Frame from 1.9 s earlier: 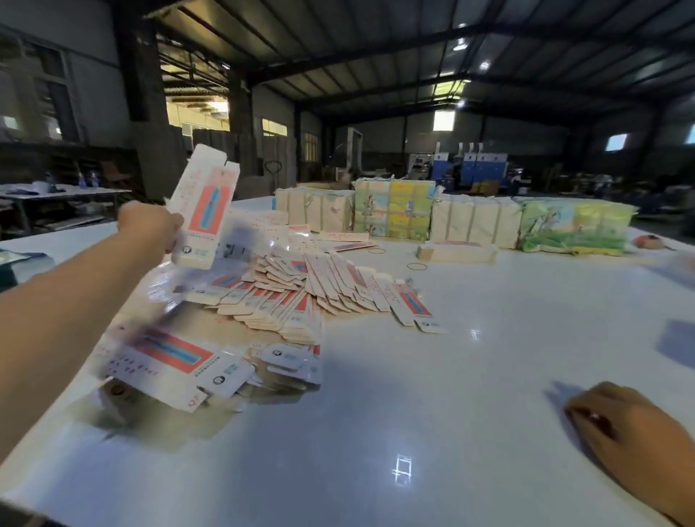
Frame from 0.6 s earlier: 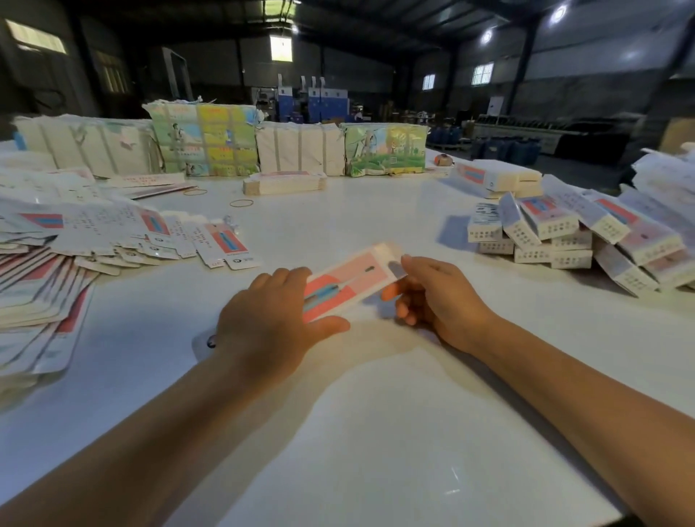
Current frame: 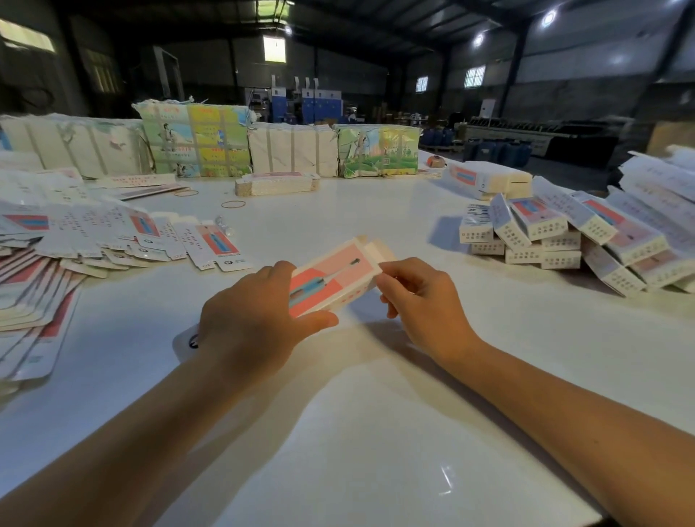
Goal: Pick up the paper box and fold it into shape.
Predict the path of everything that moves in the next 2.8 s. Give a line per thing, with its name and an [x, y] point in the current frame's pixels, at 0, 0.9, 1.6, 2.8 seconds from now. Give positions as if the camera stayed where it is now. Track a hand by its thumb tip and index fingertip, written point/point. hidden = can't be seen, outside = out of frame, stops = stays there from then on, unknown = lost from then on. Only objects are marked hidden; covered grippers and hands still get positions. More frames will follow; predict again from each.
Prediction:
white and pink toothbrush paper box: [309, 289] [311, 310] [317, 304] [324, 305]
left hand: [335, 310]/[298, 282] [348, 331]/[312, 282] [355, 323]/[314, 275] [344, 336]/[302, 293]
right hand: [379, 274]/[369, 277] [383, 283]/[374, 288] [375, 269]/[380, 260] [387, 268]/[374, 289]

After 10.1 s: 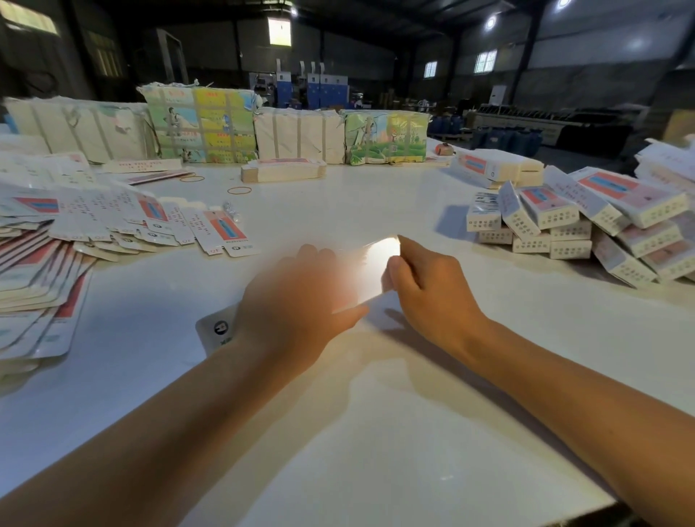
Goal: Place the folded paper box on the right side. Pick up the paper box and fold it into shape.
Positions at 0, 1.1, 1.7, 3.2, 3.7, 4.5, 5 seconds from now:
white and pink toothbrush paper box: [326, 288] [331, 220] [612, 178] hidden hidden [609, 181] [609, 181]
white and pink toothbrush paper box: hidden hidden hidden hidden hidden [324, 295] [309, 270]
left hand: [361, 310]/[316, 276] [372, 302]/[349, 262] [371, 335]/[369, 334] unknown
right hand: [396, 253]/[381, 267] [396, 264]/[404, 213] [623, 197]/[630, 176] unknown

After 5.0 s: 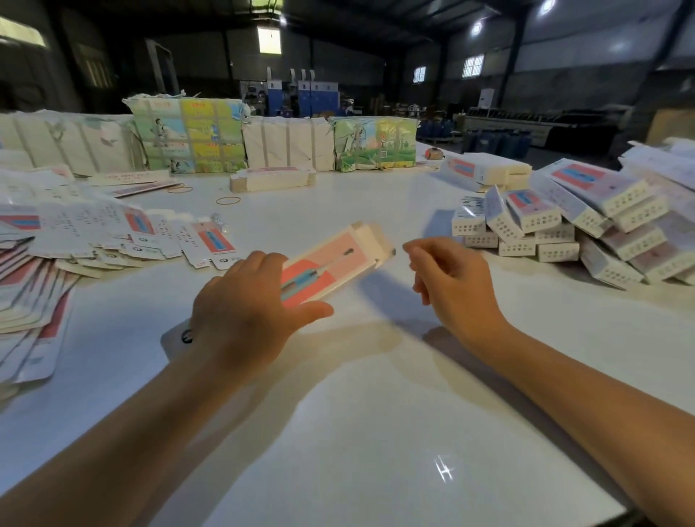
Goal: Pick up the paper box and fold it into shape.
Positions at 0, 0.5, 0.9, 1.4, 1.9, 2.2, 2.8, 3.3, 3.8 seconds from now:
white and pink toothbrush paper box: [295, 284] [311, 301] [312, 301] [319, 305] [315, 301] [320, 303] [314, 292] [309, 299] [496, 101]
left hand: [328, 299]/[290, 264] [346, 328]/[301, 294] [351, 324]/[309, 295] [352, 330]/[310, 298] [354, 323]/[308, 289] [346, 337]/[305, 294] [353, 308]/[304, 280] [342, 326]/[302, 288] [369, 343]/[360, 327]
right hand: [416, 248]/[403, 250] [386, 272]/[375, 257] [383, 272]/[393, 251] [376, 276]/[378, 291] [396, 262]/[369, 270] [400, 274]/[385, 293] [370, 279]/[383, 218] [362, 302]/[364, 229] [512, 149]/[519, 135]

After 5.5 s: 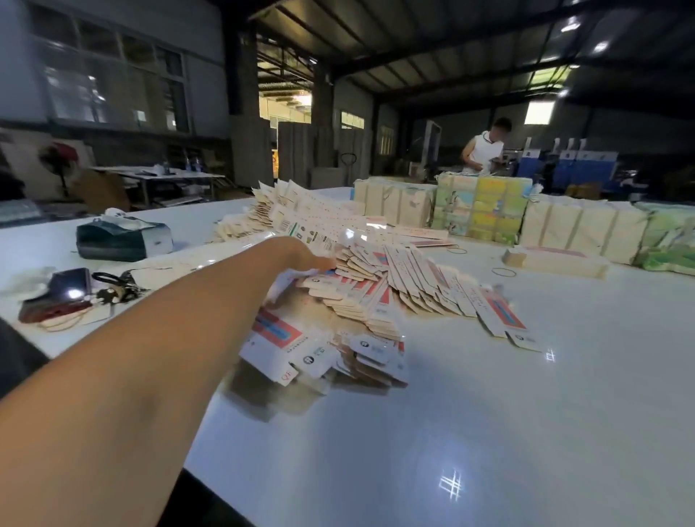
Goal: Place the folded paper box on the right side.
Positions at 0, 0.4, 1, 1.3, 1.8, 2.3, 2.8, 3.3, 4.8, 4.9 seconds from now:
white and pink toothbrush paper box: hidden hidden [425, 201] [672, 448] [672, 464] [673, 443] [657, 435] [672, 460] [692, 461] outside

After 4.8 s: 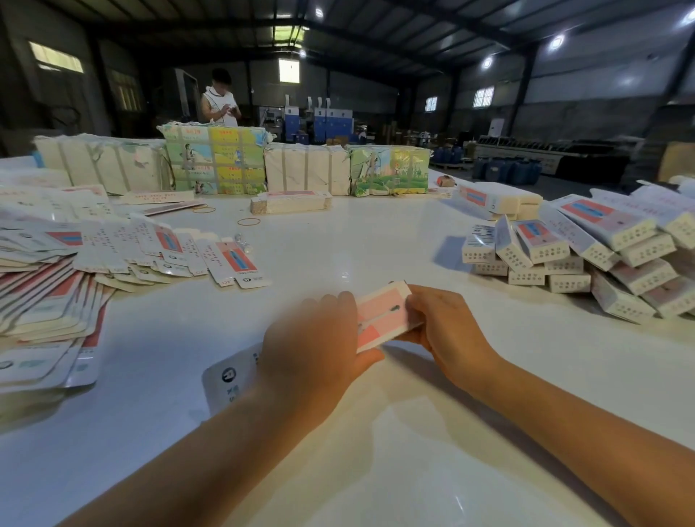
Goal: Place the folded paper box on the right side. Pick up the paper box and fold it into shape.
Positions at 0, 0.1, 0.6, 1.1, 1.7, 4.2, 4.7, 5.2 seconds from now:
white and pink toothbrush paper box: [337, 329] [338, 331] [328, 325] [315, 333] [537, 166] [532, 237] stops
white and pink toothbrush paper box: hidden hidden hidden hidden hidden [153, 179] [346, 329] [350, 324]
left hand: [372, 361]/[329, 319] [373, 359]/[329, 319] [376, 333]/[323, 310] [355, 362]/[327, 310] [381, 378]/[369, 386] [96, 193]/[102, 176] [302, 330]/[324, 319] [331, 318]/[307, 297]
right hand: [409, 300]/[388, 309] [407, 295]/[400, 318] [390, 294]/[392, 261] [363, 344]/[377, 261] [525, 200]/[547, 182] [411, 307]/[415, 322] [435, 302]/[421, 308] [418, 304]/[408, 304]

